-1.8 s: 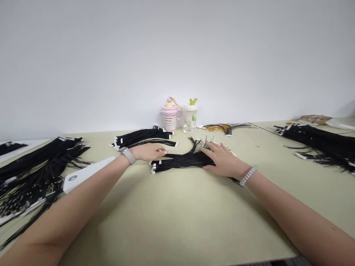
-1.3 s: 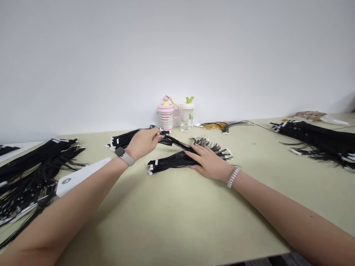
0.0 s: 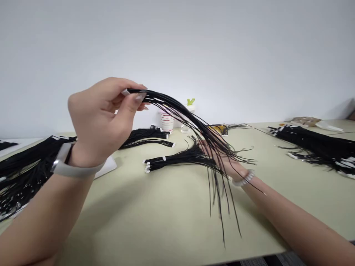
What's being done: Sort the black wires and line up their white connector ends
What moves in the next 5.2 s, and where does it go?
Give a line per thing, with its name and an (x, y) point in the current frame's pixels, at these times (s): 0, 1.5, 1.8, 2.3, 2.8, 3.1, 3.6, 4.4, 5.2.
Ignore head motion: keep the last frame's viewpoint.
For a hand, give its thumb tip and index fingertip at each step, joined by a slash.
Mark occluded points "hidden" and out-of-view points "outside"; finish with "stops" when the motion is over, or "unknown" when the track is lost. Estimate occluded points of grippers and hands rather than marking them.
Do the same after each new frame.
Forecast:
black wire harness with white connectors: (191, 120) (210, 166) (210, 185) (209, 179) (174, 151) (191, 168) (191, 160) (178, 123) (226, 204)
left hand: (139, 93)/(147, 90) (177, 138)/(184, 130) (181, 151)/(190, 141) (180, 148)/(188, 139) (142, 124)/(146, 114) (164, 163)/(170, 145) (160, 158)/(165, 153) (142, 122)/(142, 117) (198, 184)/(189, 184)

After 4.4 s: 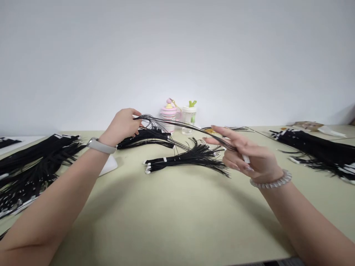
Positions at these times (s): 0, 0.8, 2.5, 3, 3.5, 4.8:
black wire harness with white connectors: (180, 124) (226, 206) (198, 193) (210, 197) (211, 214) (207, 213)
left hand: (144, 122)/(144, 118) (199, 185)/(189, 186) (162, 158)/(163, 172) (165, 156)/(168, 171) (168, 166)/(169, 180) (169, 172)/(171, 189)
right hand: (236, 143)/(214, 129) (248, 138)/(239, 129) (179, 190)/(192, 190) (187, 192)/(201, 200) (183, 185)/(196, 196) (222, 139)/(222, 123)

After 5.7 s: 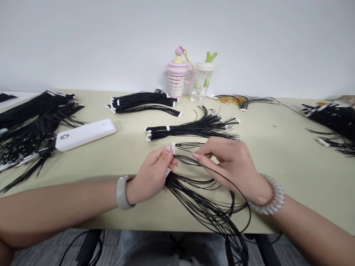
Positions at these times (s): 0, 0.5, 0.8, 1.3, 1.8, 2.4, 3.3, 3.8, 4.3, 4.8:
black wire harness with white connectors: (208, 199) (206, 202) (206, 205) (208, 197) (206, 188) (208, 197) (208, 193) (209, 196) (209, 199) (209, 200)
left hand: (172, 147)/(174, 165) (180, 153)/(178, 173) (180, 155)/(177, 175) (182, 150)/(175, 166) (171, 140)/(170, 158) (174, 145)/(172, 163) (178, 148)/(174, 164) (180, 150)/(175, 168) (183, 152)/(176, 170) (183, 152)/(177, 169)
right hand: (198, 155)/(197, 161) (197, 156)/(193, 159) (193, 161)/(190, 163) (192, 159)/(192, 151) (204, 177)/(230, 182) (183, 174)/(195, 186) (257, 105)/(267, 77) (198, 153)/(195, 158) (197, 153)/(195, 157) (199, 156)/(203, 162)

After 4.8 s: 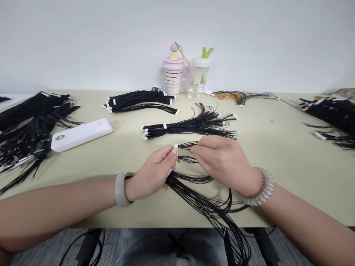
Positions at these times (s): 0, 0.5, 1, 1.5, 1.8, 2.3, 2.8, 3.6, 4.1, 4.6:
black wire harness with white connectors: (205, 197) (206, 198) (206, 199) (205, 197) (204, 197) (204, 198) (205, 199) (204, 194) (203, 188) (204, 190)
left hand: (179, 150)/(173, 167) (178, 150)/(172, 169) (178, 151)/(174, 169) (177, 151)/(173, 169) (177, 150)/(173, 169) (178, 151)/(174, 168) (181, 155)/(174, 168) (175, 148)/(172, 166) (168, 141)/(168, 159) (167, 142)/(168, 161)
right hand: (195, 153)/(200, 159) (197, 153)/(203, 160) (198, 152)/(204, 161) (198, 153)/(198, 157) (198, 154)/(198, 158) (197, 153)/(196, 156) (196, 154)/(195, 156) (195, 155)/(206, 146) (212, 163)/(219, 167) (215, 171)/(229, 167)

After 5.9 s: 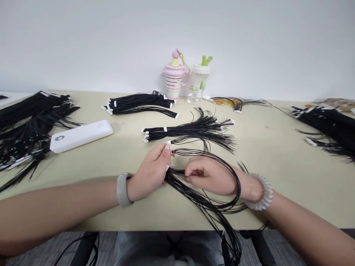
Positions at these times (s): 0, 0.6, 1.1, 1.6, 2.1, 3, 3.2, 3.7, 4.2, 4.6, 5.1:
black wire harness with white connectors: (205, 195) (203, 190) (201, 190) (203, 191) (203, 193) (201, 195) (201, 197) (202, 203) (203, 203) (203, 193) (204, 197)
left hand: (172, 146)/(169, 162) (173, 148)/(168, 166) (169, 143)/(166, 160) (171, 144)/(166, 163) (171, 146)/(168, 166) (172, 147)/(170, 167) (173, 149)/(170, 168) (178, 153)/(172, 170) (180, 154)/(173, 169) (172, 143)/(167, 162) (172, 144)/(169, 161)
right hand: (192, 176)/(195, 184) (243, 113)/(241, 108) (217, 174)/(219, 177) (247, 108)/(243, 96) (197, 149)/(196, 153) (196, 151)/(193, 153) (193, 153)/(191, 155) (188, 156)/(189, 159) (188, 157)/(190, 157) (195, 178)/(221, 182) (180, 176)/(196, 187)

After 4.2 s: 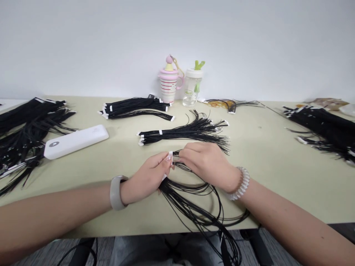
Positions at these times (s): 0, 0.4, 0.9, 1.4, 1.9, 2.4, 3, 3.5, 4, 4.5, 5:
black wire harness with white connectors: (197, 204) (196, 194) (198, 198) (197, 192) (196, 193) (195, 200) (196, 201) (196, 201) (196, 203) (197, 192) (196, 190)
left hand: (173, 156)/(167, 171) (165, 146)/(161, 164) (166, 147)/(164, 164) (167, 148)/(163, 166) (167, 150)/(164, 168) (171, 152)/(166, 169) (172, 153)/(166, 170) (172, 153)/(166, 170) (173, 156)/(167, 172) (167, 148)/(163, 166) (164, 144)/(161, 162)
right hand: (182, 159)/(185, 159) (188, 179)/(213, 183) (174, 178)/(190, 188) (230, 120)/(228, 118) (192, 145)/(194, 150) (182, 151)/(187, 158) (183, 151)/(186, 159) (183, 152)/(187, 159) (180, 154)/(182, 160) (190, 154)/(194, 150) (185, 179)/(205, 189)

